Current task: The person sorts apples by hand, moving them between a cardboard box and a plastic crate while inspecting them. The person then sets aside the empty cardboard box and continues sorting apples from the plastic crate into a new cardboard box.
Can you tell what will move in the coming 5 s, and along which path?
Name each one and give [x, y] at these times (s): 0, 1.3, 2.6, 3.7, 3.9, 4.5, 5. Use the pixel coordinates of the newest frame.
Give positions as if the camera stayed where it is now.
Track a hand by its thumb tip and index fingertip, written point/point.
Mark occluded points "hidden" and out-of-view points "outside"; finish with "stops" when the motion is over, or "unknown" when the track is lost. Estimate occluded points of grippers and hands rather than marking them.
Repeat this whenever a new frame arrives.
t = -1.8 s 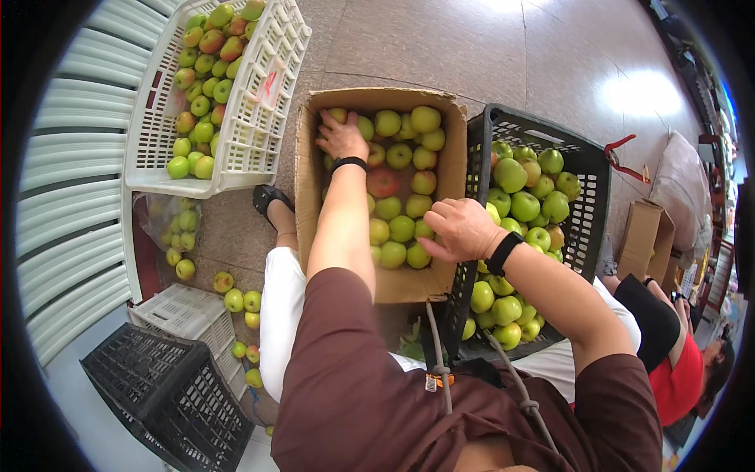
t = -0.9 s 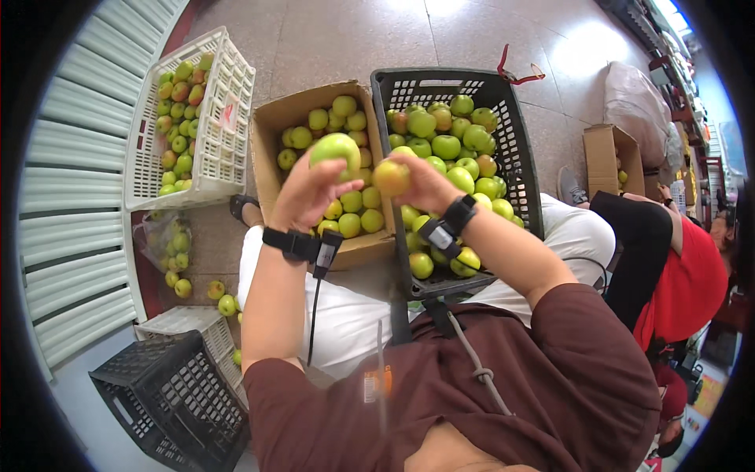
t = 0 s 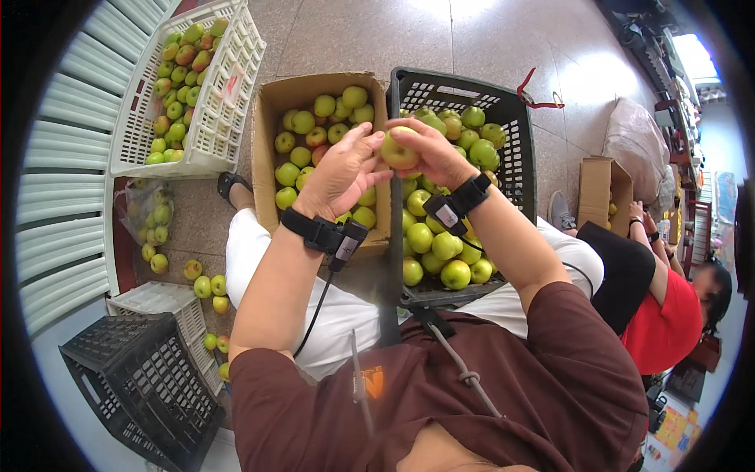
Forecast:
large green apple: [400, 147] [432, 128] stops
green apple: hidden hidden [321, 98] [454, 151] [454, 149] hidden hidden
light green apple: hidden hidden [328, 111] [368, 133] [362, 138] [452, 125] [443, 103]
left hand: [369, 128]/[370, 121] [276, 89]/[273, 91] [324, 94]/[323, 97] [369, 129]/[374, 119] [370, 133]/[371, 124] [331, 108]/[342, 106] [281, 97]/[294, 96]
right hand: [405, 119]/[391, 119] [390, 148]/[402, 131] [391, 157]/[407, 131] [442, 149]/[456, 135] [447, 149]/[458, 135] [444, 109]/[447, 111] [436, 104]/[452, 88]

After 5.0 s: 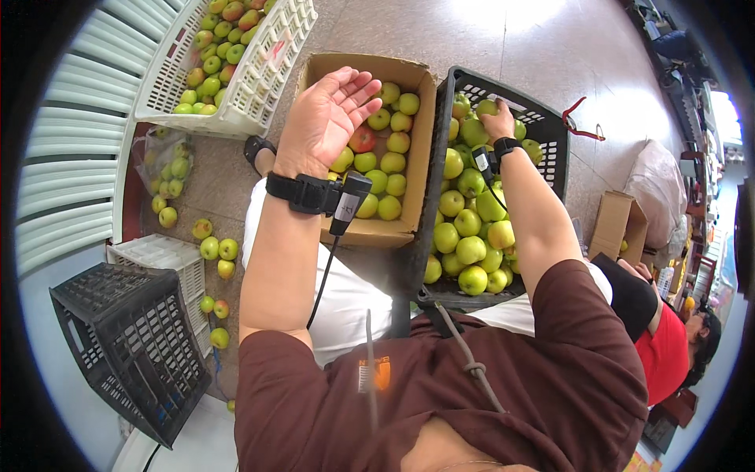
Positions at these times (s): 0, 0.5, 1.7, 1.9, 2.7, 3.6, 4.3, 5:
light green apple: [486, 110] [514, 129] stops
yellow-green apple: hidden hidden hidden [388, 99] [453, 159] stops
yellow-green apple: hidden hidden hidden hidden [433, 154] [478, 174] [530, 179] hidden
left hand: [344, 69]/[356, 71] [297, 69]/[307, 70] [407, 115]/[394, 93] [403, 99]/[390, 93] [434, 157]/[443, 142] [452, 160]/[461, 145] [389, 109]/[397, 113] [287, 102]/[289, 116]
right hand: [480, 109]/[496, 97] [431, 148]/[446, 129] [424, 169]/[444, 140] [424, 164]/[446, 134] [476, 156]/[466, 150] [486, 164]/[473, 154] [520, 183]/[527, 177] [421, 162]/[417, 133]

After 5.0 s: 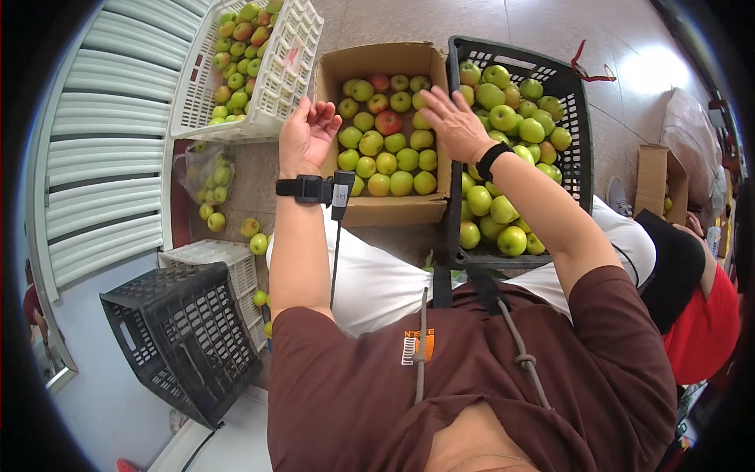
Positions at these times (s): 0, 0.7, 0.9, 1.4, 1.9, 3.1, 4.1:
left hand: [303, 96]/[308, 107] [365, 120]/[368, 122] [380, 132]/[379, 132] [401, 176]/[387, 153] [399, 162]/[385, 150] [414, 160]/[404, 164] [396, 120]/[399, 130]
right hand: [441, 131]/[431, 105] [434, 146]/[437, 145] [429, 147]/[434, 144] [425, 149]/[432, 144] [426, 149]/[431, 145] [426, 149]/[431, 146] [416, 150]/[410, 108]

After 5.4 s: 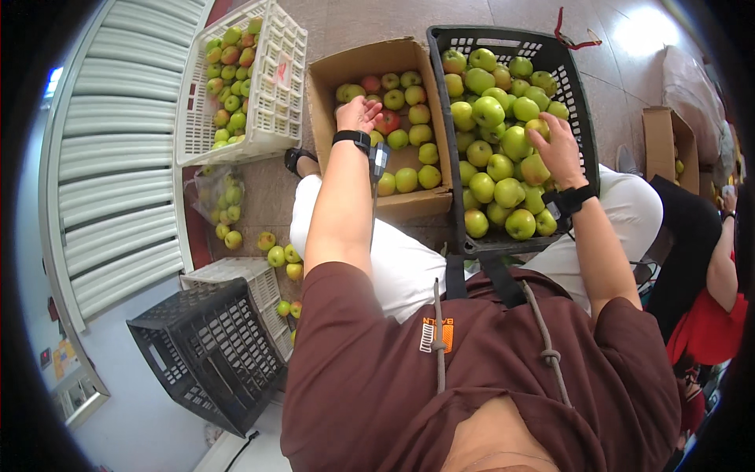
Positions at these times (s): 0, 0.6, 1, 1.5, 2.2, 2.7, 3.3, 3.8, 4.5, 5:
yellow apple with a blush: [537, 130] [565, 137] stops
large blemished yellow-green apple: hidden hidden hidden [350, 151] [375, 85] [514, 142] [472, 140] stops
left hand: [362, 93]/[365, 94] [360, 137]/[352, 137] [378, 154]/[361, 139] [380, 156]/[358, 144] [379, 80]/[379, 79] [458, 123]/[459, 129] [398, 124]/[400, 130] [428, 124]/[426, 132] [438, 119]/[437, 131] [442, 121]/[440, 131]
right hand: [533, 129]/[544, 109] [515, 121]/[512, 104] [522, 131]/[518, 112] [520, 138]/[515, 119] [509, 140]/[507, 109] [517, 162]/[514, 124] [505, 163]/[497, 159] [506, 172]/[509, 171] [503, 171]/[506, 169] [504, 166]/[504, 166]

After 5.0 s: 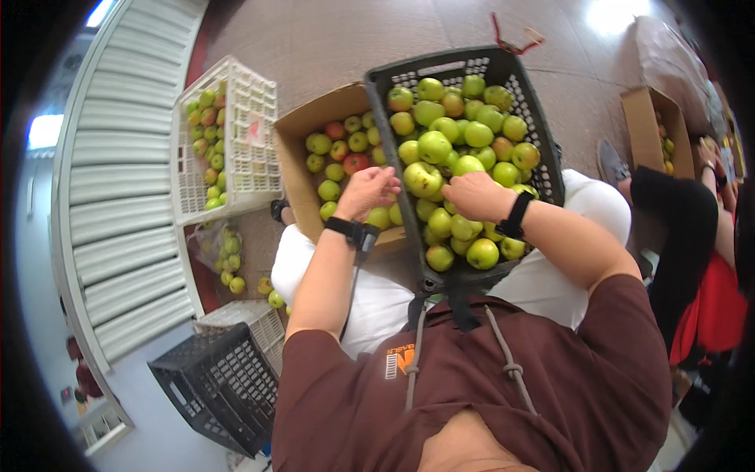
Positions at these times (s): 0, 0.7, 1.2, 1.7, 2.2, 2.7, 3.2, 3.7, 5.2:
left hand: [393, 165]/[394, 175] [396, 166]/[397, 175] [397, 167]/[396, 177] [397, 167]/[395, 177] [386, 170]/[389, 179] [396, 180]/[383, 188] [406, 190]/[394, 188] [400, 195]/[393, 196] [360, 217]/[361, 221]
right hand: [461, 198]/[462, 198] [454, 181]/[429, 157] [455, 181]/[431, 159] [456, 184]/[434, 163] [450, 191]/[432, 172] [446, 195]/[436, 176] [452, 191]/[439, 172] [467, 192]/[446, 168] [437, 224]/[457, 202]

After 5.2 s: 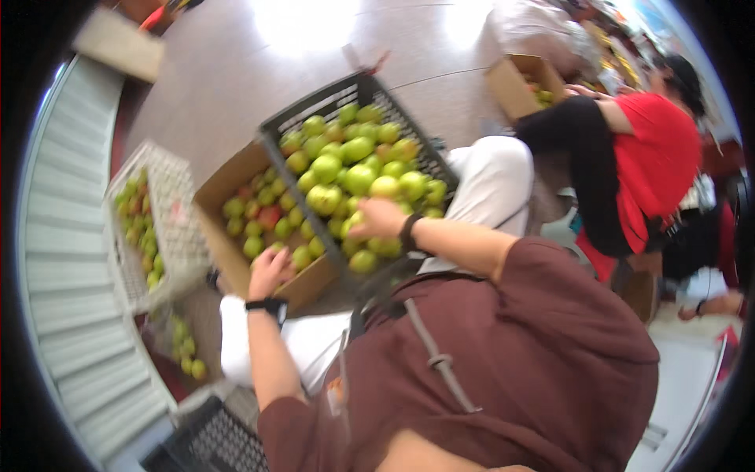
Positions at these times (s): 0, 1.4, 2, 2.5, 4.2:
red and yellow apple: [269, 217] [269, 217] [278, 218] [263, 217] [403, 154]
round green apple: hidden hidden hidden [248, 218] [350, 238]
left hand: [285, 246]/[288, 251] [278, 226]/[270, 213] [290, 224]/[291, 218] [244, 213]/[248, 215] [349, 227]/[345, 223]
right hand: [353, 231]/[365, 209] [378, 216]/[376, 205] [373, 217]/[370, 204] [365, 208]/[362, 195] [403, 168]/[398, 141]

